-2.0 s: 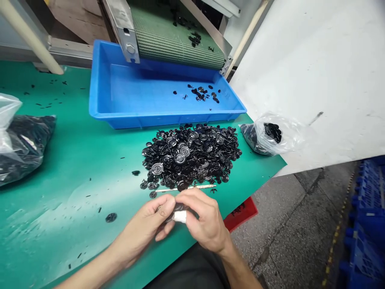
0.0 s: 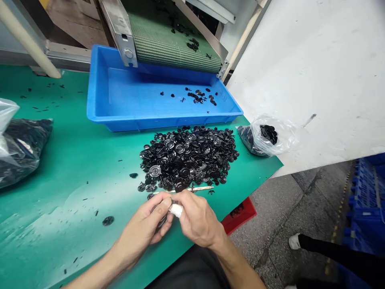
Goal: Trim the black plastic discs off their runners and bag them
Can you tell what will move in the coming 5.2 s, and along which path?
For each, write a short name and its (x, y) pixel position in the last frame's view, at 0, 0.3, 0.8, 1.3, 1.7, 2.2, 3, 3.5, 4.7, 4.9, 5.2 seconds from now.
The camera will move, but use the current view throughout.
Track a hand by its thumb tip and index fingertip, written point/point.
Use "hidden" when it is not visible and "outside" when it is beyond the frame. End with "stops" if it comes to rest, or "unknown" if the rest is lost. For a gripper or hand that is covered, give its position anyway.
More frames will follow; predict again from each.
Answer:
handful of black plastic discs: (163, 218) (161, 208) (160, 209) (162, 211) (162, 213) (137, 209) (155, 212) (162, 215) (159, 215) (159, 218) (159, 214)
large glossy black disc: (155, 171) (155, 171) (155, 171) (155, 171) (155, 171) (155, 171) (169, 199) hidden hidden hidden hidden
left hand: (177, 199)/(173, 212) (170, 191)/(174, 196) (166, 191)/(174, 192) (176, 197)/(176, 203) (174, 199)/(173, 208) (147, 192)/(153, 188) (172, 192)/(172, 202) (173, 199)/(171, 213) (174, 194)/(170, 211) (174, 199)/(170, 216) (172, 199)/(171, 216)
right hand: (181, 206)/(170, 203) (189, 183)/(176, 176) (201, 177)/(187, 173) (182, 210)/(175, 200) (181, 201)/(172, 202) (168, 176)/(162, 176) (178, 204)/(166, 206) (179, 204)/(169, 200) (180, 203)/(170, 203) (179, 209)/(169, 209) (187, 196)/(178, 191)

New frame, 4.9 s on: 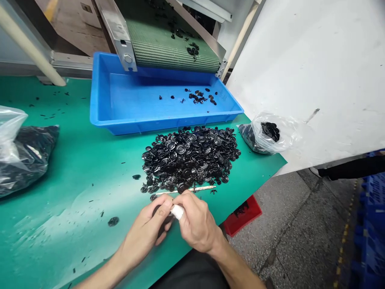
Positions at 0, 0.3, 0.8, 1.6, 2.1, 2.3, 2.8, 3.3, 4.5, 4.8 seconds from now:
handful of black plastic discs: (162, 218) (164, 213) (155, 212) (164, 216) (157, 220) (157, 220) (161, 219) (153, 210) (180, 172) (266, 128)
left hand: (176, 200)/(172, 217) (174, 199)/(174, 216) (161, 194)/(170, 192) (176, 194)/(178, 208) (178, 200)/(174, 216) (179, 202)/(176, 219) (184, 202)/(181, 209) (173, 198)/(176, 197) (230, 148)/(215, 164) (304, 120)/(293, 123)
right hand: (182, 209)/(172, 209) (189, 197)/(180, 191) (188, 190)/(180, 186) (192, 194)/(180, 187) (181, 209)/(168, 196) (183, 205)/(168, 194) (182, 203)/(176, 197) (192, 174)/(185, 174) (186, 178)/(181, 173) (185, 176)/(180, 171)

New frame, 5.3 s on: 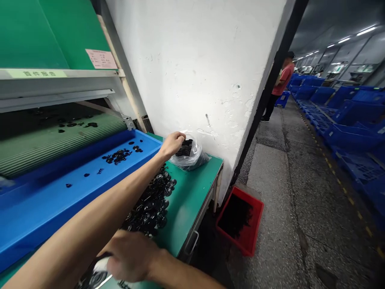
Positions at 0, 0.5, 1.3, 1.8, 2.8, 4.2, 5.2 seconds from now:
handful of black plastic discs: hidden hidden outside (112, 267) (119, 264) (110, 268) (120, 271)
left hand: (184, 135)/(188, 138) (105, 238)/(109, 251) outside (106, 261)/(122, 253) (123, 267)/(133, 253) (113, 249)/(127, 245) (120, 257)/(131, 263)
right hand: (107, 260)/(97, 259) (122, 245)/(115, 246) outside (162, 213)/(153, 207) (123, 260)/(118, 255) (161, 199)/(154, 195) (124, 262)/(114, 261)

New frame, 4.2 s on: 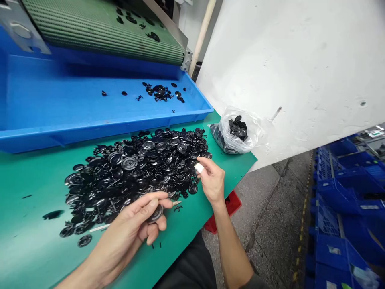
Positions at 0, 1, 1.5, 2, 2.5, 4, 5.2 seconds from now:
handful of black plastic discs: (154, 213) (158, 218) (150, 216) (151, 224) (156, 227) (146, 228) (155, 219)
left hand: (163, 198)/(168, 197) (163, 206)/(164, 213) (157, 197)/(161, 206) (162, 201)/(158, 221) (167, 209)/(161, 232) (161, 197)/(164, 205) (163, 218)/(162, 212)
right hand: (202, 167)/(195, 159) (165, 213)/(152, 206) (187, 182)/(173, 172) (166, 210)/(154, 204) (166, 214)/(156, 217) (181, 189)/(172, 182) (168, 201)/(155, 201)

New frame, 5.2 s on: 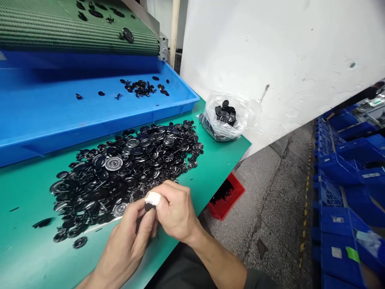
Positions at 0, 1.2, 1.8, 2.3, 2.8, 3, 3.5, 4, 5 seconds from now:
handful of black plastic discs: (146, 214) (140, 225) (129, 227) (117, 226) (125, 243) (126, 245) (135, 244) (128, 251) (53, 284)
left hand: (154, 213)/(154, 207) (151, 202)/(154, 212) (134, 209)/(133, 235) (123, 202)/(137, 203) (141, 208)/(145, 225) (142, 210)/(147, 227) (145, 229)/(141, 248) (130, 234)/(127, 259) (73, 232)/(85, 245)
right hand: (157, 196)/(143, 198) (165, 205)/(150, 205) (158, 202)/(144, 204) (175, 190)/(164, 188) (157, 215)/(154, 213) (161, 215)/(151, 203) (160, 232)/(145, 234) (151, 228)/(141, 232) (125, 215)/(116, 223)

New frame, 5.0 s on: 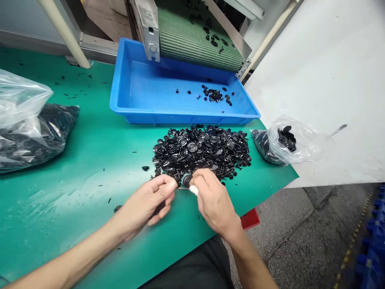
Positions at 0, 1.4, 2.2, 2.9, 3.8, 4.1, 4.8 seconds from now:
handful of black plastic discs: (160, 206) (165, 199) (173, 210) (178, 204) (167, 206) (172, 213) (177, 218)
left hand: (176, 180)/(173, 192) (175, 178)/(179, 186) (188, 191)/(179, 208) (186, 192)/(184, 209) (181, 180)/(184, 192) (188, 190)/(182, 208) (191, 196)/(185, 211)
right hand: (197, 185)/(188, 188) (206, 175)/(196, 173) (194, 202)/(182, 195) (203, 184)/(191, 177) (204, 193)/(191, 192) (201, 197)/(183, 190) (195, 209)/(182, 203)

